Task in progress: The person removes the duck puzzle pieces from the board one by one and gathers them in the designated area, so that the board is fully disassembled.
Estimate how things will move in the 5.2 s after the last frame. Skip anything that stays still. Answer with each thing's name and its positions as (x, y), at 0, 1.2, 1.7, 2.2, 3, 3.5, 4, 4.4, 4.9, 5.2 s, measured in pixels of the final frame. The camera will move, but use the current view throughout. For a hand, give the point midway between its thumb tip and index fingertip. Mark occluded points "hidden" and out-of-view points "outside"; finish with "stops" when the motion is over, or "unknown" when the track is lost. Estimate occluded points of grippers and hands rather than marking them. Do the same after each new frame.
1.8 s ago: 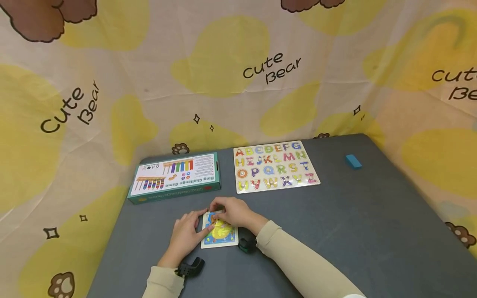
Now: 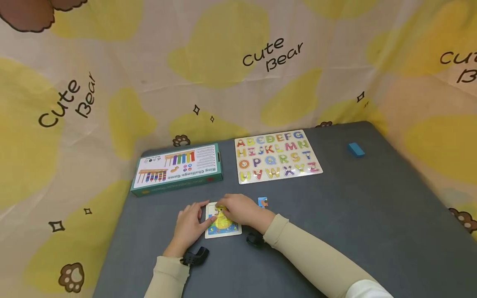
duck head puzzle piece: (222, 209) (220, 207) (240, 188) (275, 198) (278, 198) stops
right hand: (216, 210) (213, 211) (238, 191) (275, 201) (276, 203) (229, 208) (223, 210) (224, 212) stops

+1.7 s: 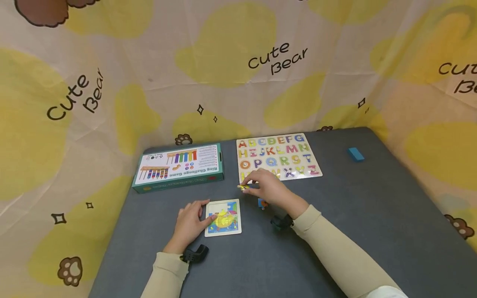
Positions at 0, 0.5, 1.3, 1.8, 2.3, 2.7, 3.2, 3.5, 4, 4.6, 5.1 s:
duck head puzzle piece: (242, 188) (276, 198) (278, 199) stops
blue, green and pink corner puzzle piece: (233, 207) (233, 207) (233, 207) (233, 207) (232, 207) (232, 207) (232, 207) (231, 206) (232, 204) (290, 194) (299, 194)
right hand: (240, 190) (275, 202) (276, 203) (230, 207) (224, 209) (225, 211) (224, 212) (223, 213) (224, 209) (283, 199) (295, 201)

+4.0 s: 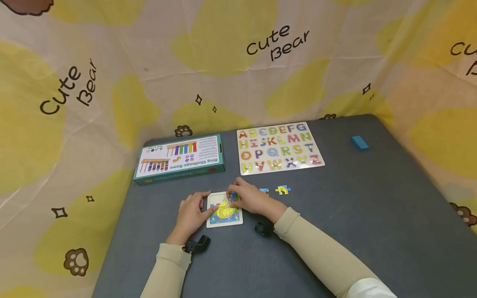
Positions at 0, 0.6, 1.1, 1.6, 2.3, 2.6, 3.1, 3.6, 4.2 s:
blue, green and pink corner puzzle piece: (233, 196) (291, 186) (301, 185) stops
blue and yellow duck chest puzzle piece: (214, 210) (214, 210) (214, 210) (214, 210) (214, 210) (214, 210) (213, 209) (214, 207) (226, 202)
right hand: (225, 202) (285, 190) (297, 192) (294, 183) (217, 205) (211, 208) (207, 211) (210, 209) (226, 204)

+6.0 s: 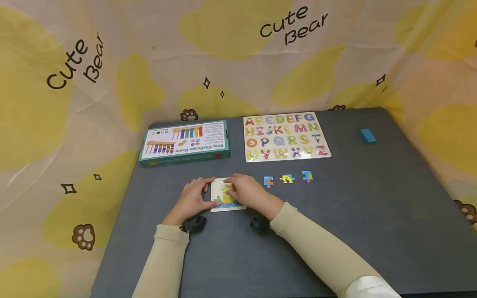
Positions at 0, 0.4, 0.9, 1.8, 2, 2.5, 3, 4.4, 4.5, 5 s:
yellow duck body puzzle piece: (227, 195) (228, 193) (228, 192) (228, 192) (228, 192) (229, 190) (237, 178) (291, 197) stops
right hand: (224, 190) (223, 192) (223, 192) (223, 193) (222, 193) (223, 189) (234, 176) (282, 192) (272, 189) (234, 195)

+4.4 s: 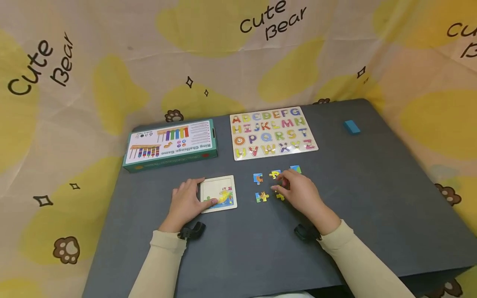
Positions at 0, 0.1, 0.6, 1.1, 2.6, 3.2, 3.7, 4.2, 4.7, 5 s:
pink and yellow duck tail puzzle piece: (228, 192) (228, 192) (228, 192) (227, 191) (298, 189) stops
blue and green corner puzzle piece: (209, 202) (209, 202) (209, 202) (209, 202) (209, 202) (209, 202) (209, 202) (208, 204) (208, 203) (224, 201)
left hand: (208, 190) (208, 190) (207, 190) (207, 190) (205, 187) (202, 184) stops
right hand: (271, 188) (261, 186) (223, 195) (223, 195) (298, 186) (254, 195) (201, 205) (203, 205) (205, 202) (224, 201)

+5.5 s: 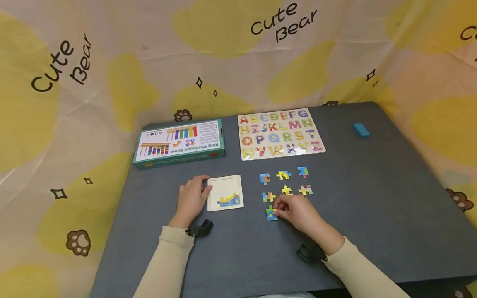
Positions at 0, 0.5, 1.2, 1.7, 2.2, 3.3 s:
yellow and blue duck belly puzzle piece: (225, 201) (225, 201) (225, 201) (224, 201) (224, 201) (291, 212)
right hand: (272, 213) (272, 215) (223, 203) (219, 204) (221, 202) (290, 212)

